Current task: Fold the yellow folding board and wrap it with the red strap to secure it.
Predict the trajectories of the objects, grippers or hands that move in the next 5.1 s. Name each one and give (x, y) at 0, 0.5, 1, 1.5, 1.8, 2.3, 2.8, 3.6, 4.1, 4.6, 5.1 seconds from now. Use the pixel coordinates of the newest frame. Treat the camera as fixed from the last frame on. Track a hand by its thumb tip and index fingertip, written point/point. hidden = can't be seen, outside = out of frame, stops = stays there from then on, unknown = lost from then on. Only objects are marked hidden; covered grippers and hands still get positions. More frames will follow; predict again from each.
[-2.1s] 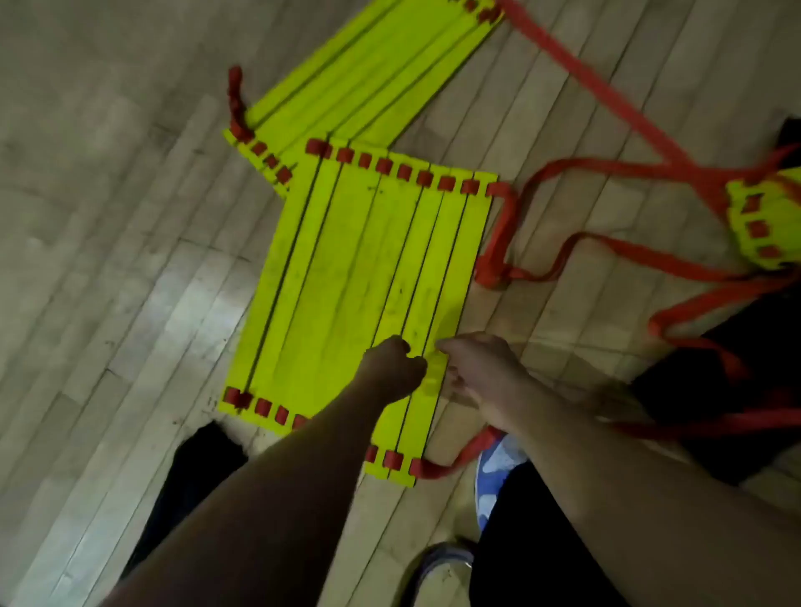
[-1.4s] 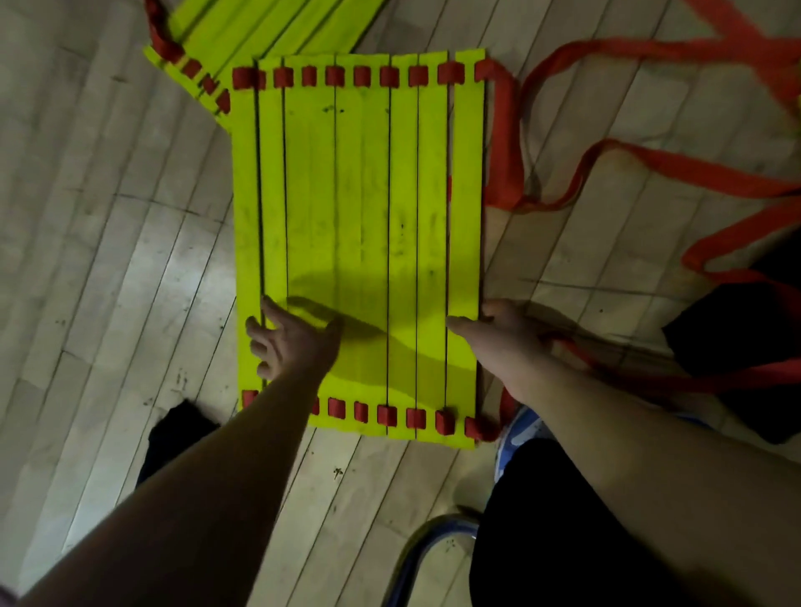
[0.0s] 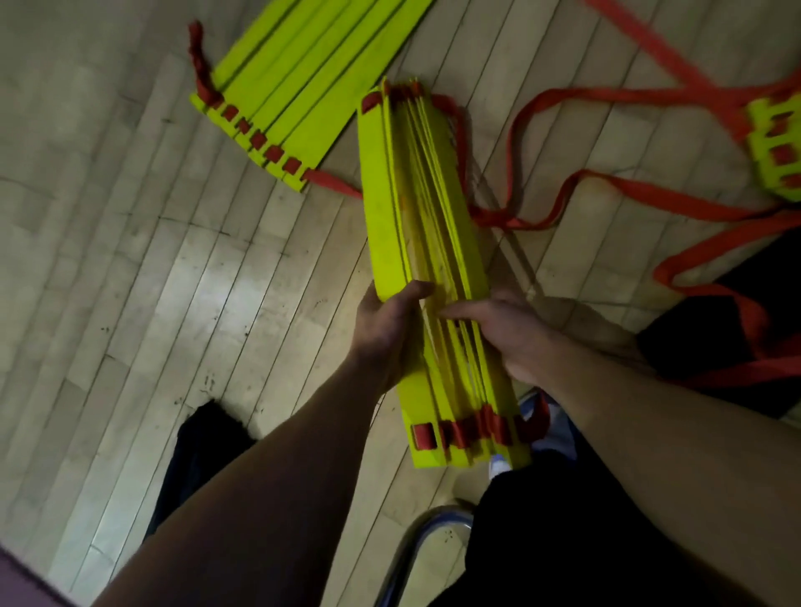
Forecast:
yellow slatted folding board: (432, 269) outside hidden hidden hidden hidden hidden hidden hidden hidden hidden
red strap: (569, 188) (569, 188) (569, 188) outside outside outside outside hidden hidden hidden hidden
left hand: (426, 285)/(421, 281) outside unknown
right hand: (437, 310)/(440, 300) outside/(777, 101) unknown

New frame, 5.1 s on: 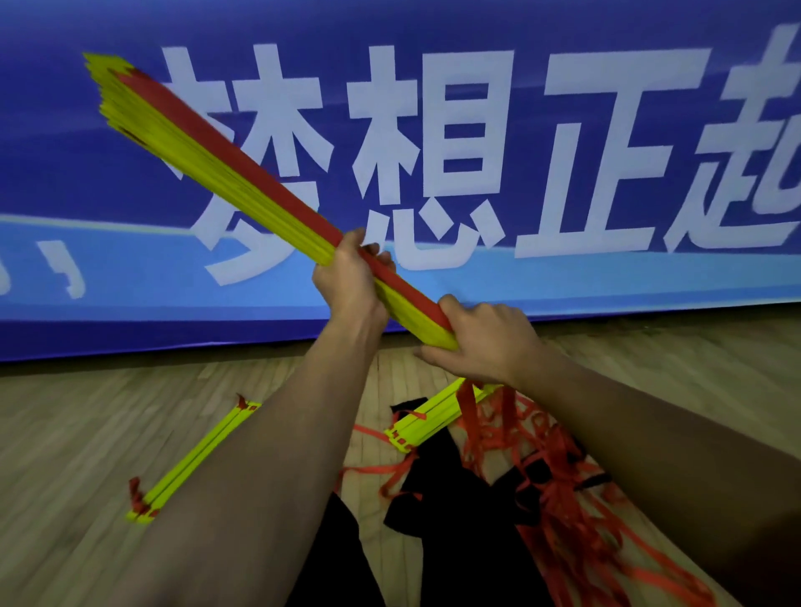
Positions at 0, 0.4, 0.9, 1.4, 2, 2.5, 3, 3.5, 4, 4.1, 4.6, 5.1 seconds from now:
yellow slatted folding board: (307, 235) (254, 267) (300, 371) (360, 488) (396, 508) (432, 367) (370, 476) (425, 358) (369, 474) (367, 472) (382, 474) (430, 359)
red strap: (413, 298) (450, 344) (466, 393) (482, 425) (474, 398) (488, 439) (498, 425) (483, 407) (488, 408) (494, 409) (486, 409) (488, 412)
left hand: (368, 238)/(361, 246) (313, 250)/(311, 256) (384, 353)/(339, 326) (445, 426)/(440, 431) (489, 456)/(480, 456) (451, 379)/(428, 370) (453, 385)/(430, 364) (435, 373)/(414, 365) (454, 402)/(462, 398) (454, 390)/(446, 387) (448, 370)/(426, 362) (440, 380)/(409, 354)
right hand: (412, 346)/(445, 308) (432, 355)/(437, 328) (445, 380)/(449, 354) (457, 411)/(414, 353) (430, 389)/(459, 382) (435, 335)/(439, 379) (435, 355)/(460, 380) (432, 332)/(436, 367) (436, 342)/(440, 370) (434, 338)/(448, 373) (431, 341)/(452, 362) (416, 318)/(433, 356)

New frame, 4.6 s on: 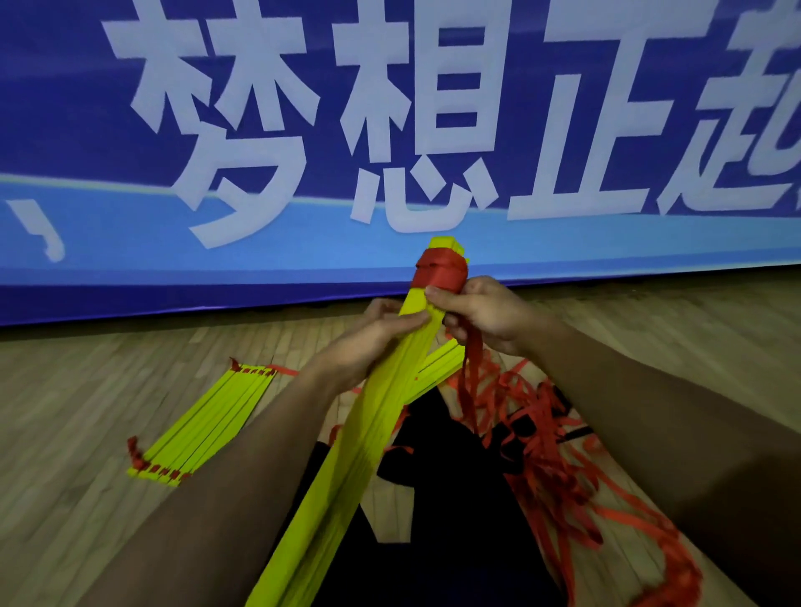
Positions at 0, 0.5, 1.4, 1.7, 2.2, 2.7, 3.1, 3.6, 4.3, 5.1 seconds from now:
yellow slatted folding board: (372, 419) (420, 311) (359, 413) (377, 417) (375, 388) (372, 414) (419, 325) (364, 409) (380, 404) (390, 400)
left hand: (437, 320)/(415, 314) (429, 333)/(399, 307) (424, 314)/(410, 322) (449, 334)/(419, 316) (425, 325)/(403, 315) (439, 352)/(440, 336) (426, 341)/(401, 315) (417, 297)/(424, 344) (436, 333)/(431, 326) (429, 343)/(417, 344)
right hand: (420, 291)/(441, 312) (405, 269)/(422, 307) (413, 268)/(417, 318) (413, 295)/(430, 318) (408, 275)/(425, 318) (422, 300)/(429, 321) (403, 283)/(417, 314) (413, 283)/(427, 331) (413, 288)/(430, 317) (402, 281)/(421, 316)

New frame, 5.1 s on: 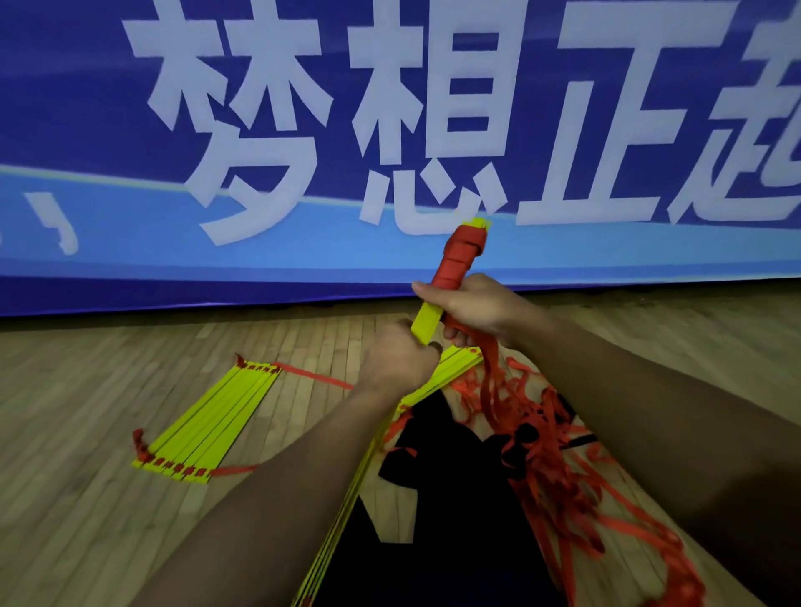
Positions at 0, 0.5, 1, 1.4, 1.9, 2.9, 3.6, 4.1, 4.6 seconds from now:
yellow slatted folding board: (398, 400) (388, 401) (385, 410) (389, 406) (390, 410) (394, 428) (385, 413) (402, 394) (400, 399)
red strap: (488, 354) (477, 351) (482, 359) (485, 364) (481, 363) (482, 381) (472, 374) (478, 369) (482, 358)
left hand: (437, 344)/(426, 345) (445, 359)/(450, 355) (459, 344)/(430, 325) (445, 374)/(430, 345) (436, 367)/(405, 340) (459, 392)/(417, 323) (430, 376)/(409, 351) (445, 377)/(437, 367) (454, 353)/(450, 353)
right hand: (413, 282)/(431, 318) (419, 292)/(432, 326) (423, 305)/(431, 326) (421, 294)/(432, 331) (427, 297)/(439, 342) (412, 318)/(429, 343) (417, 310)/(421, 342) (423, 289)/(429, 327) (421, 283)/(427, 334)

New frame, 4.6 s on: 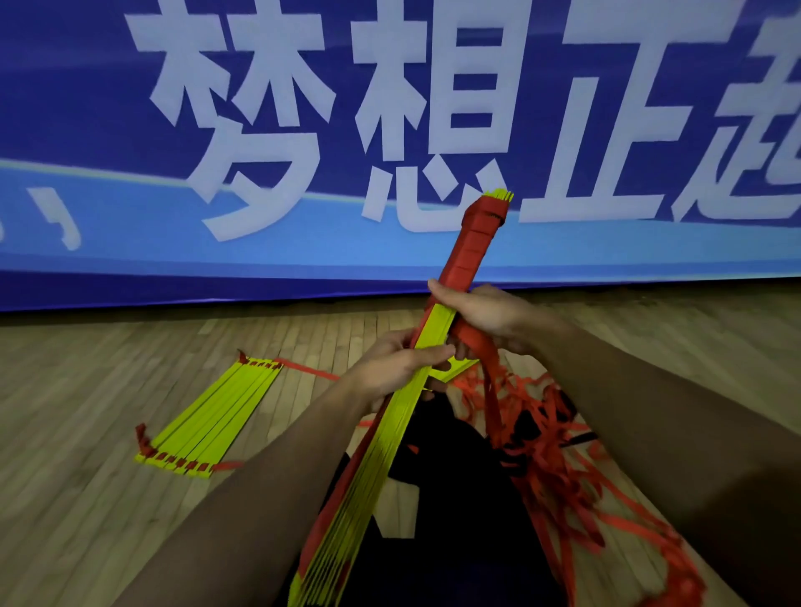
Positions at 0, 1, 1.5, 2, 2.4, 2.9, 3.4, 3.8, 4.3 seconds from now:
yellow slatted folding board: (403, 394) (394, 397) (401, 387) (399, 404) (392, 403) (435, 338) (398, 379) (391, 380) (415, 372)
red strap: (486, 354) (490, 370) (469, 368) (482, 374) (479, 367) (475, 372) (489, 357) stops
left hand: (457, 349)/(454, 349) (431, 350)/(411, 348) (436, 372)/(438, 359) (450, 357)/(426, 340) (445, 353)/(433, 353) (445, 358)/(418, 321) (443, 348)/(439, 354) (434, 352)/(420, 359) (456, 347)/(446, 350)
right hand: (425, 279)/(431, 330) (410, 296)/(428, 333) (412, 305)/(419, 334) (430, 289)/(438, 317) (441, 289)/(435, 346) (415, 304)/(435, 321) (445, 271)/(435, 328) (463, 265)/(442, 332) (432, 290)/(440, 320)

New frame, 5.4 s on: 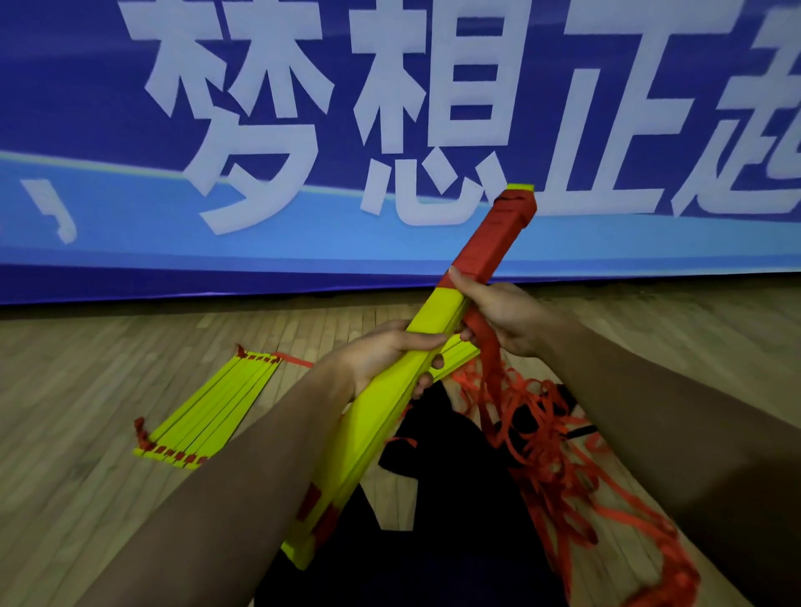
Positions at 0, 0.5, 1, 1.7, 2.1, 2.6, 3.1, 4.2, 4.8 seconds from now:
yellow slatted folding board: (411, 357) (420, 351) (417, 361) (419, 342) (423, 355) (433, 341) (423, 339) (432, 331) (437, 330)
red strap: (488, 350) (489, 355) (479, 367) (481, 363) (479, 371) (483, 365) (477, 367) (490, 358) (476, 359)
left hand: (447, 344)/(455, 342) (442, 358)/(423, 332) (452, 372)/(430, 307) (423, 366)/(406, 341) (458, 342)/(431, 329) (441, 356)/(406, 362) (430, 371)/(438, 350) (433, 367)/(423, 323) (460, 345)/(458, 350)
right hand: (446, 268)/(442, 311) (466, 268)/(442, 331) (430, 302)/(443, 318) (437, 277)/(431, 322) (437, 290)/(448, 310) (437, 291)/(437, 330) (434, 307)/(434, 324) (467, 273)/(443, 335) (445, 279)/(436, 318)

